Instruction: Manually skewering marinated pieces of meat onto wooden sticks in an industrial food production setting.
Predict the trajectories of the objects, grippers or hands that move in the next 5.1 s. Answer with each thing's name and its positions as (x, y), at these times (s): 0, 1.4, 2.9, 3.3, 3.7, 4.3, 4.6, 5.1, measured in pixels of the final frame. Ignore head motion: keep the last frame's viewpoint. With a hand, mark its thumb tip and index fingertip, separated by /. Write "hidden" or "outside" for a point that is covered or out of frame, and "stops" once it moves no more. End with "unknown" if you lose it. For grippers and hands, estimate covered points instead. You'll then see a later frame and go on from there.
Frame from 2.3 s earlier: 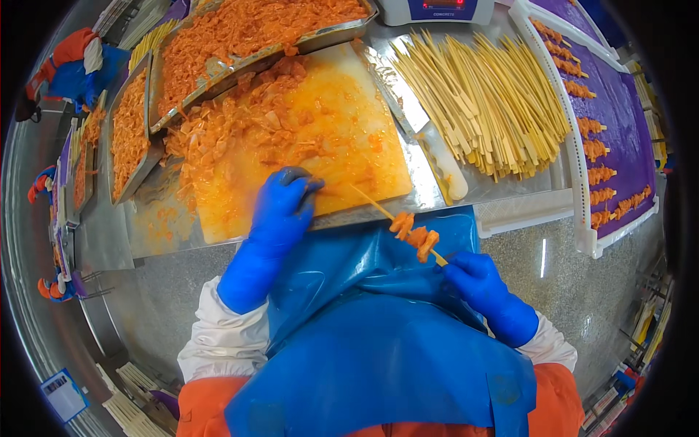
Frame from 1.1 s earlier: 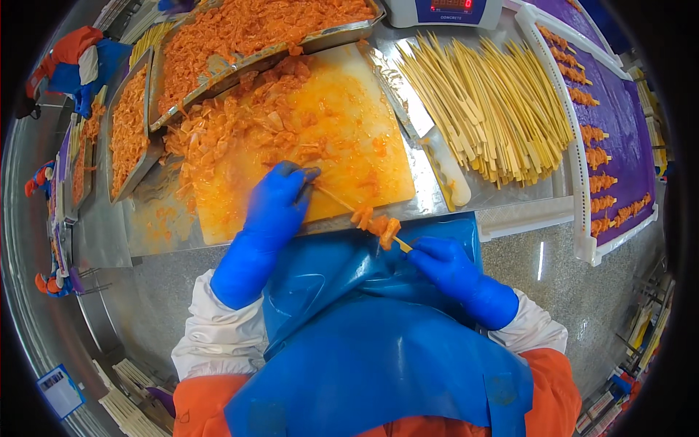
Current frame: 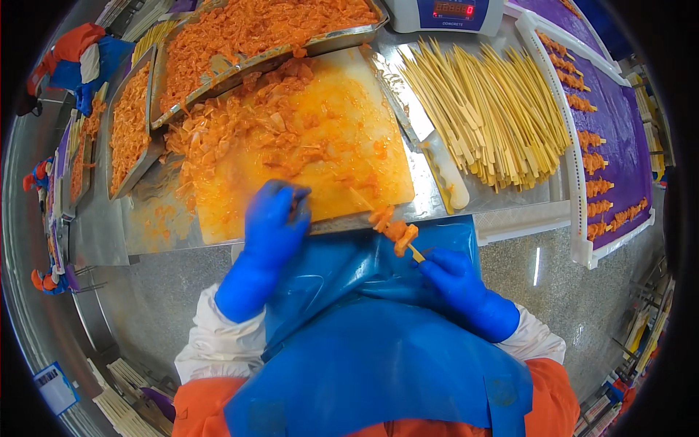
wooden skewer with marinated meat: (386, 223) (332, 232) (375, 227) (355, 230) (356, 232) (354, 234) (347, 230) (321, 214)
piece of marinated meat: hidden hidden (296, 180) (295, 195) (308, 198) stops
left hand: (299, 200)/(299, 190) (270, 209)/(268, 202) (293, 180)/(296, 170) (292, 202)/(290, 186) (299, 205)/(302, 188) (296, 205)/(301, 188) stops
right hand: (422, 267)/(413, 268) (381, 269)/(379, 266) (415, 267)/(409, 267) (404, 268)/(401, 271) (404, 273)/(401, 272) (399, 274)/(394, 273) (394, 270)/(390, 270) (366, 254)/(363, 254)

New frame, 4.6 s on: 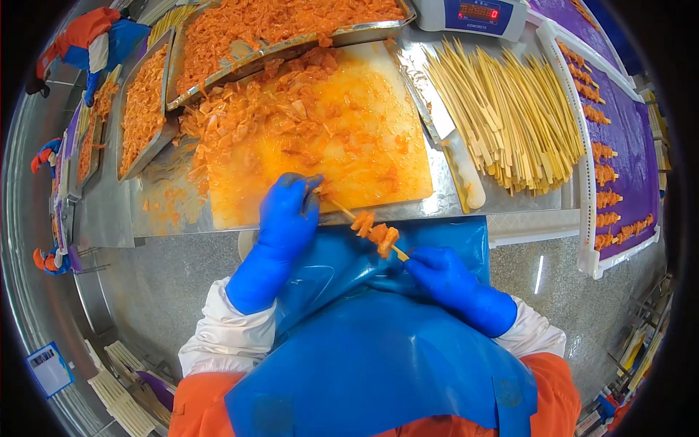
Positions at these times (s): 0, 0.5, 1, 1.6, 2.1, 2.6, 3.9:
wooden skewer with marinated meat: (362, 223) (337, 206) (332, 202) (309, 185) (383, 148) (342, 203) (316, 193)
left hand: (310, 196)/(318, 178) (309, 196)/(317, 177) (309, 199)/(309, 174) (320, 192)/(337, 185) (276, 148)/(277, 129) (284, 173)/(291, 159) (271, 174)/(285, 158)
right hand: (406, 265)/(402, 266) (379, 248)/(376, 248) (380, 245)/(379, 246) (353, 232)/(352, 224) (418, 208)/(406, 209) (394, 252)/(392, 252) (370, 241)/(367, 240)

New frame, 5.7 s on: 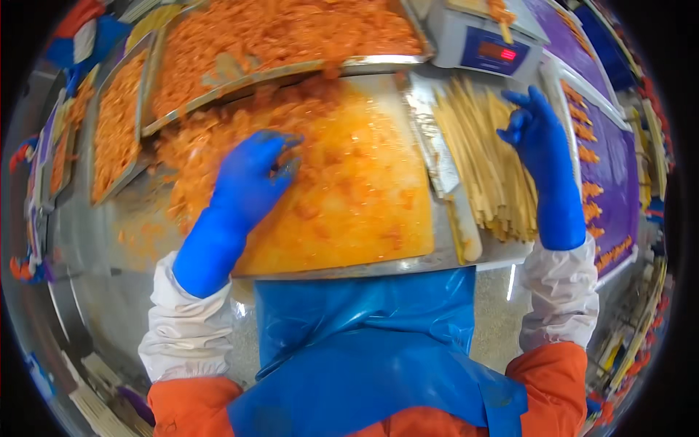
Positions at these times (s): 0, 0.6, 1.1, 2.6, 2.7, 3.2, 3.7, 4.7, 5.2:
wooden skewer with marinated meat: (497, 7) (420, 117) (328, 247) (310, 256) (312, 259) (339, 264) (351, 254) (315, 242) (340, 252)
left hand: (282, 168)/(290, 144) (258, 210)/(267, 192) (217, 225)/(219, 209) (289, 180)/(293, 164) (289, 173)/(293, 160) (262, 215)/(261, 208) (272, 196)/(283, 184) (242, 190)/(246, 179) (280, 204)/(281, 196)
right hand: (528, 94)/(504, 93) (495, 39)/(477, 42) (387, 289)/(376, 293) (360, 298)/(352, 298) (362, 298)/(353, 298) (381, 303)/(372, 304) (392, 299)/(381, 300) (362, 286)/(354, 287) (385, 299)/(374, 299)

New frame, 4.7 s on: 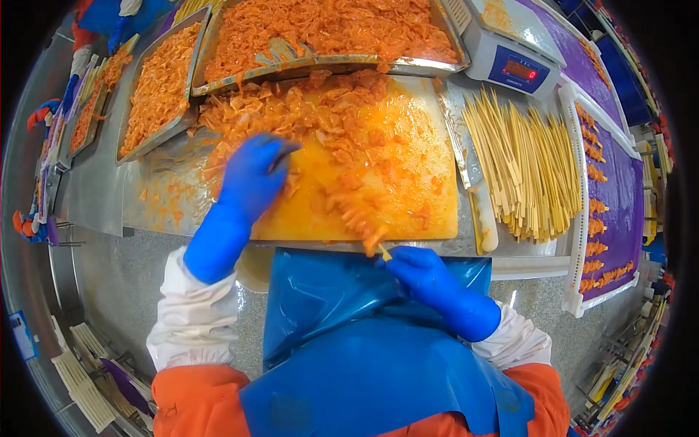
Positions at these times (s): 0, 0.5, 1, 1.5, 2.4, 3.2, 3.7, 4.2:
wooden skewer with marinated meat: (354, 214) (378, 226) (367, 243) (367, 246) (370, 242) (346, 237) stops
left hand: (288, 158)/(295, 149) (323, 177)/(324, 171) (306, 199)/(312, 188) (306, 201)/(303, 194) (303, 209)/(314, 201) (294, 202)/(297, 193) (291, 203)/(296, 191) (297, 205)/(299, 195)
right hand: (390, 264)/(381, 267) (410, 279)/(398, 280) (402, 287)/(392, 288) (405, 291)/(394, 291) (405, 288)/(394, 289) (384, 280)/(377, 281) stops

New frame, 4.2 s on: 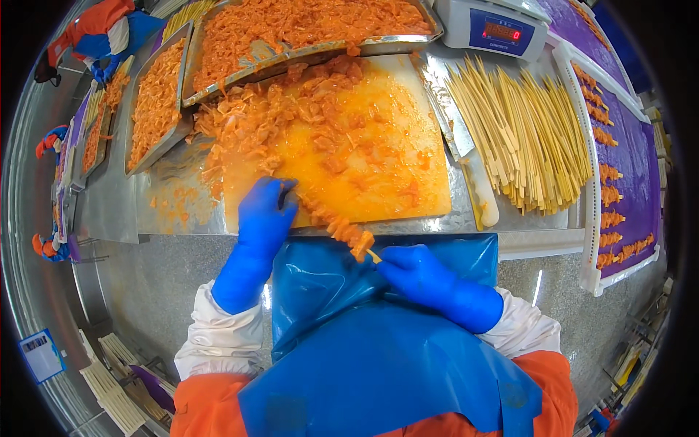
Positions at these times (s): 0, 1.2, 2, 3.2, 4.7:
wooden skewer with marinated meat: (332, 222) (314, 209) (371, 206) outside (367, 215)
left hand: (291, 194)/(292, 185) (280, 193)/(283, 180) (329, 172)/(338, 158) (283, 195)/(284, 163) (322, 182)/(321, 154)
right hand: (380, 267)/(378, 266) (358, 252)/(356, 252) (413, 260)/(405, 259) (524, 56)/(497, 58) (426, 274)/(418, 266)

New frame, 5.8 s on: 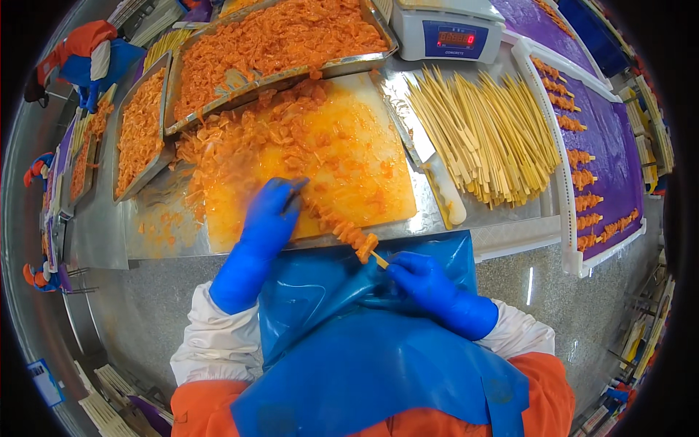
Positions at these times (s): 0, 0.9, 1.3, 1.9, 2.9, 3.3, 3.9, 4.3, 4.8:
wooden skewer with marinated meat: (336, 224) (370, 168) stops
bare wooden skewer: hidden hidden hidden hidden (328, 239) (324, 236) (322, 237) (320, 234) (302, 222)
left hand: (293, 199)/(303, 184) (385, 200)/(394, 181) (356, 196)/(362, 173) (261, 210)/(260, 197) (275, 206)/(275, 196) (274, 215)/(277, 200) (273, 212)/(276, 200) (274, 213)/(276, 201) (281, 215)/(283, 202)
right hand: (390, 269)/(385, 272) (411, 215)/(408, 220) (473, 176)/(474, 166) (492, 150)/(499, 153) (372, 268)/(367, 256) (369, 270)/(364, 263) (366, 267)/(362, 260) (366, 267)/(360, 261) (342, 251)/(343, 251)

